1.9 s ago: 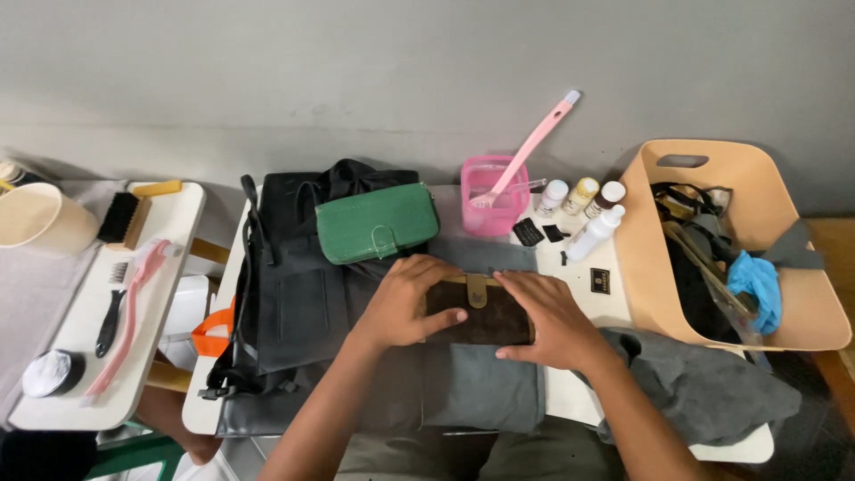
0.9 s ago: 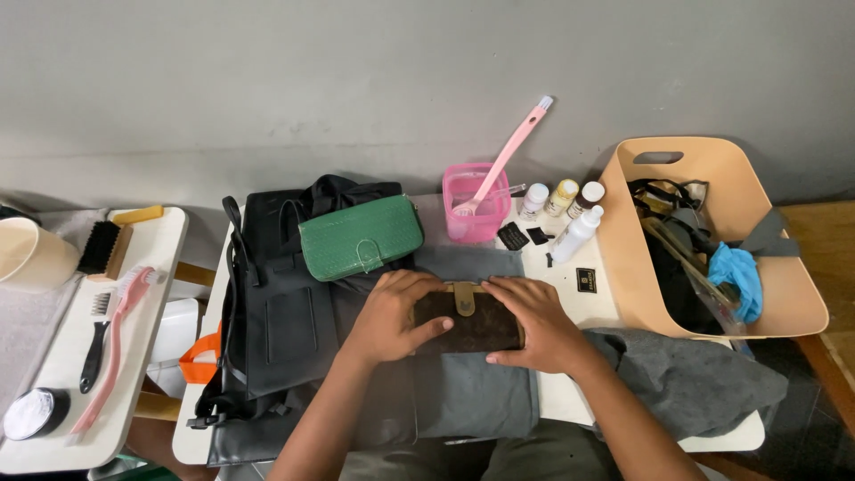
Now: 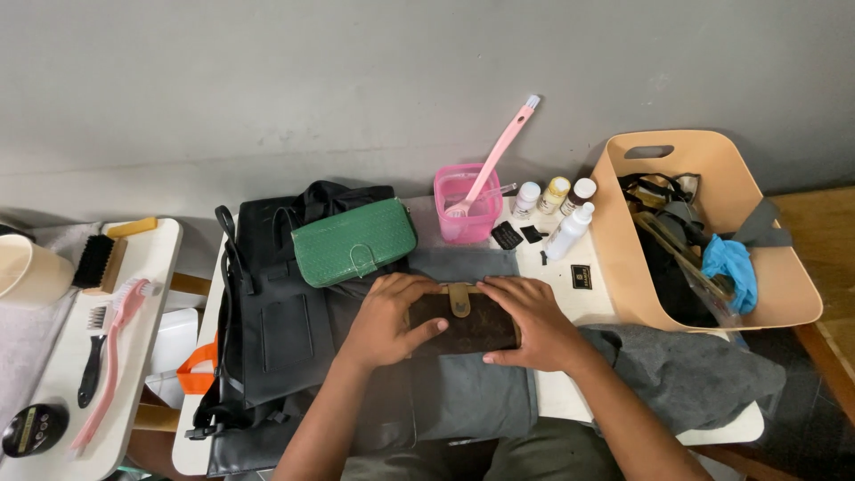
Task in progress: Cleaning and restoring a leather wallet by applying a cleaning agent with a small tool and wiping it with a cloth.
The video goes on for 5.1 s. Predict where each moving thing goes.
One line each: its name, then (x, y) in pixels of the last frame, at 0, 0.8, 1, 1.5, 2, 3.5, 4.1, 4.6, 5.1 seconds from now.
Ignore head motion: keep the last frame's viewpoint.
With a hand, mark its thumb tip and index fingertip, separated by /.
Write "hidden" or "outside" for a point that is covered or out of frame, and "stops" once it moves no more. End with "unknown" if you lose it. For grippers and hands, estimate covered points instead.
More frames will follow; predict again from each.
brown monogram wallet with tan trim: (458, 318) (459, 316) (460, 316) (473, 318) (468, 329) stops
clear-handled toothbrush: (492, 192) (492, 192) (492, 192) (492, 192) (492, 192) (492, 192) (492, 192) (490, 193) (514, 177)
dark grey cleaning cloth: (679, 377) (679, 377) (679, 377) (679, 377) (679, 377) (655, 373) stops
left hand: (449, 323)/(442, 293) (444, 357)/(445, 285) (443, 354)/(447, 283) (450, 344)/(443, 273) (448, 327)/(442, 283) (447, 326)/(442, 291) (452, 334)/(440, 283) (441, 320)/(438, 284) (437, 318)/(437, 281)
right hand: (483, 359)/(478, 286) (454, 321)/(450, 275) (455, 318)/(449, 273) (468, 307)/(464, 273) (486, 352)/(486, 313) (619, 383)/(633, 354) (609, 374)/(626, 339) (500, 199)/(504, 179) (528, 170)/(524, 162)

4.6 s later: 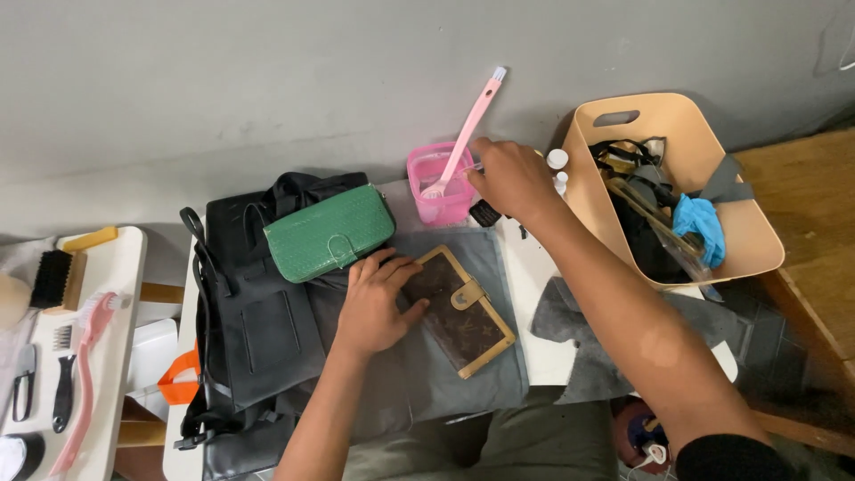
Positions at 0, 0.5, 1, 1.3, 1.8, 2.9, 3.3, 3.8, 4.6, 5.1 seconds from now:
clear-handled toothbrush: (464, 171) (486, 152) (500, 186) (500, 194) (499, 195) (501, 196) (499, 202) (500, 201) (488, 186) (462, 167)
left hand: (426, 303)/(420, 268) (422, 301)/(418, 264) (441, 325)/(436, 273) (441, 333)/(438, 294) (436, 326)/(434, 287) (435, 294)/(422, 289) (436, 188)/(420, 186) (433, 233)/(434, 204) (445, 295)/(434, 248) (443, 303)/(437, 238)
right hand: (473, 177)/(477, 156) (499, 144)/(494, 136) (514, 192)/(523, 183) (516, 206)/(528, 199) (520, 209)/(529, 205) (525, 212)/(532, 210) (517, 213)/(525, 209) (517, 211)/(525, 207) (515, 196)/(511, 191) (464, 166)/(459, 163)

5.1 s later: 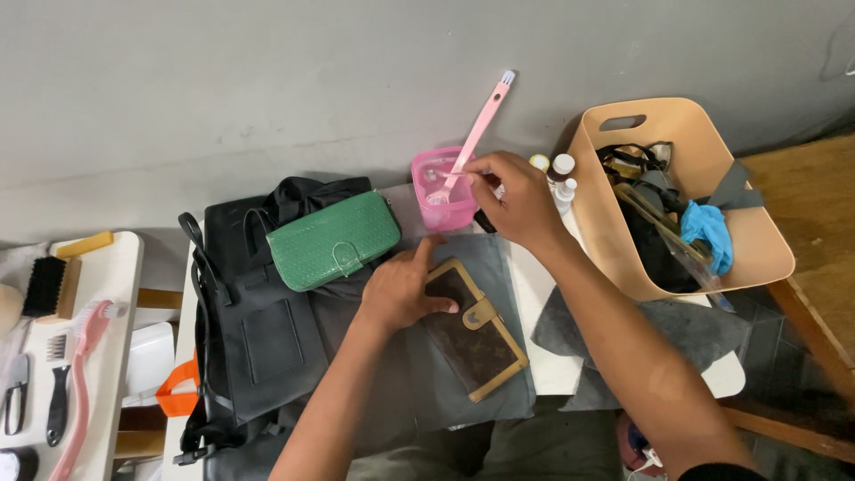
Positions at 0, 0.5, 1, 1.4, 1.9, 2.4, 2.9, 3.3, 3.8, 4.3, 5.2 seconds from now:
brown monogram wallet with tan trim: (472, 329) (456, 309) (453, 290) (459, 287) (465, 289) (463, 289) (467, 290) (453, 305) stops
clear-handled toothbrush: (470, 174) (485, 194) (469, 188) (477, 199) (479, 203) (477, 201) (476, 201) (478, 200) stops
left hand: (448, 311)/(442, 245) (450, 274)/(439, 243) (432, 265)/(426, 246) (436, 265)/(430, 237) (432, 268)/(427, 237) (424, 269)/(422, 239) (430, 267)/(429, 237) (450, 243)/(465, 237) (457, 249)/(476, 243) (459, 248)/(478, 242) (455, 255)/(472, 243)
right hand: (472, 173)/(467, 170) (500, 201)/(512, 203) (482, 192)/(491, 192) (487, 200)/(499, 200) (487, 212)/(491, 207) (490, 211)/(493, 205) (488, 211)/(491, 206) (488, 208)/(492, 202) stops

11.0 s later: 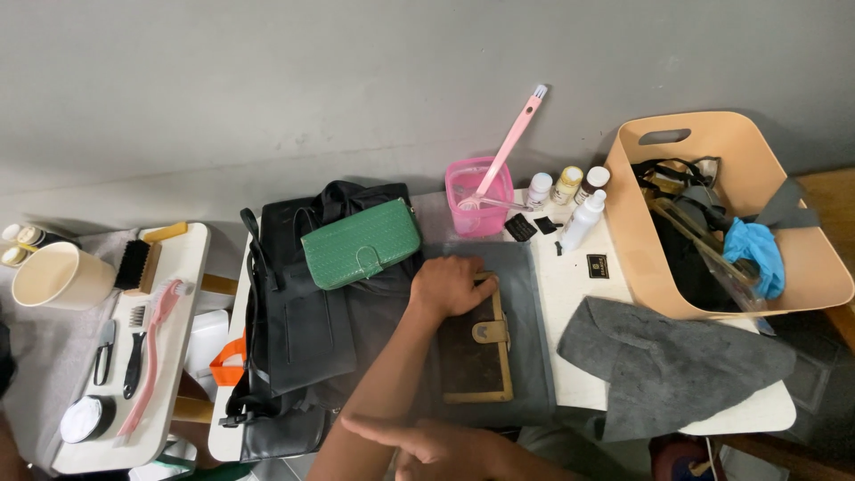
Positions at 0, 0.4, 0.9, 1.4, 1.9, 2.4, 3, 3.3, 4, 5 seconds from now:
brown monogram wallet with tan trim: (473, 337) (474, 337) (474, 337) (474, 336) (475, 332) (480, 325) (482, 325) (480, 324) (494, 329) (511, 323)
left hand: (494, 278)/(470, 282) (494, 277)/(470, 281) (495, 278)/(471, 281) (495, 277)/(470, 281) (516, 276)/(485, 277) (524, 279)/(498, 276) (524, 284)/(494, 274) (514, 282)/(492, 271) (496, 277)/(510, 271) (495, 268)/(507, 259)
right hand: (399, 450)/(345, 415) (396, 455)/(346, 414) (395, 460)/(346, 416) (403, 463)/(352, 411) (479, 405)/(452, 367) (499, 354)/(495, 353) (500, 351)/(497, 356) (503, 349)/(499, 355) (514, 213)/(515, 211) (529, 217)/(525, 207)

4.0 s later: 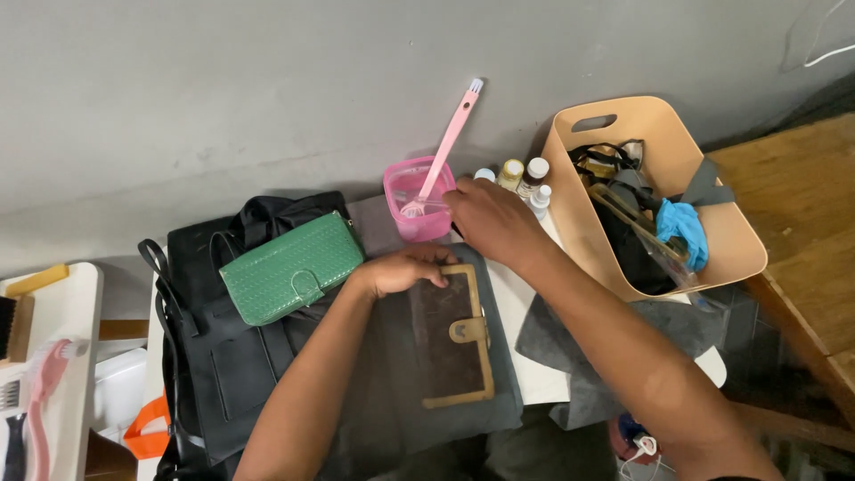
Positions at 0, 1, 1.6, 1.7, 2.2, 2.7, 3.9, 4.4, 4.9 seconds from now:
brown monogram wallet with tan trim: (450, 335) (467, 325) (467, 322) (465, 322) (461, 315) (455, 315) (403, 283) (374, 230) (352, 196)
clear-handled toothbrush: (433, 202) (452, 204) (447, 211) (446, 204) (447, 206) (431, 197) (445, 174) (435, 192) (457, 185)
left hand: (446, 281)/(460, 272) (444, 271)/(455, 258) (442, 268)/(455, 258) (444, 268)/(455, 257) (440, 270)/(459, 252) (437, 272)/(458, 245) (367, 238)/(395, 208) (304, 209)/(330, 162) (285, 192)/(296, 156)
right hand: (458, 213)/(458, 211) (475, 220)/(469, 209) (476, 230)/(466, 224) (477, 228)/(466, 221) (473, 227)/(466, 219) (458, 209)/(455, 203) (462, 177)/(465, 174) (450, 195)/(453, 195) (458, 190)/(462, 189)

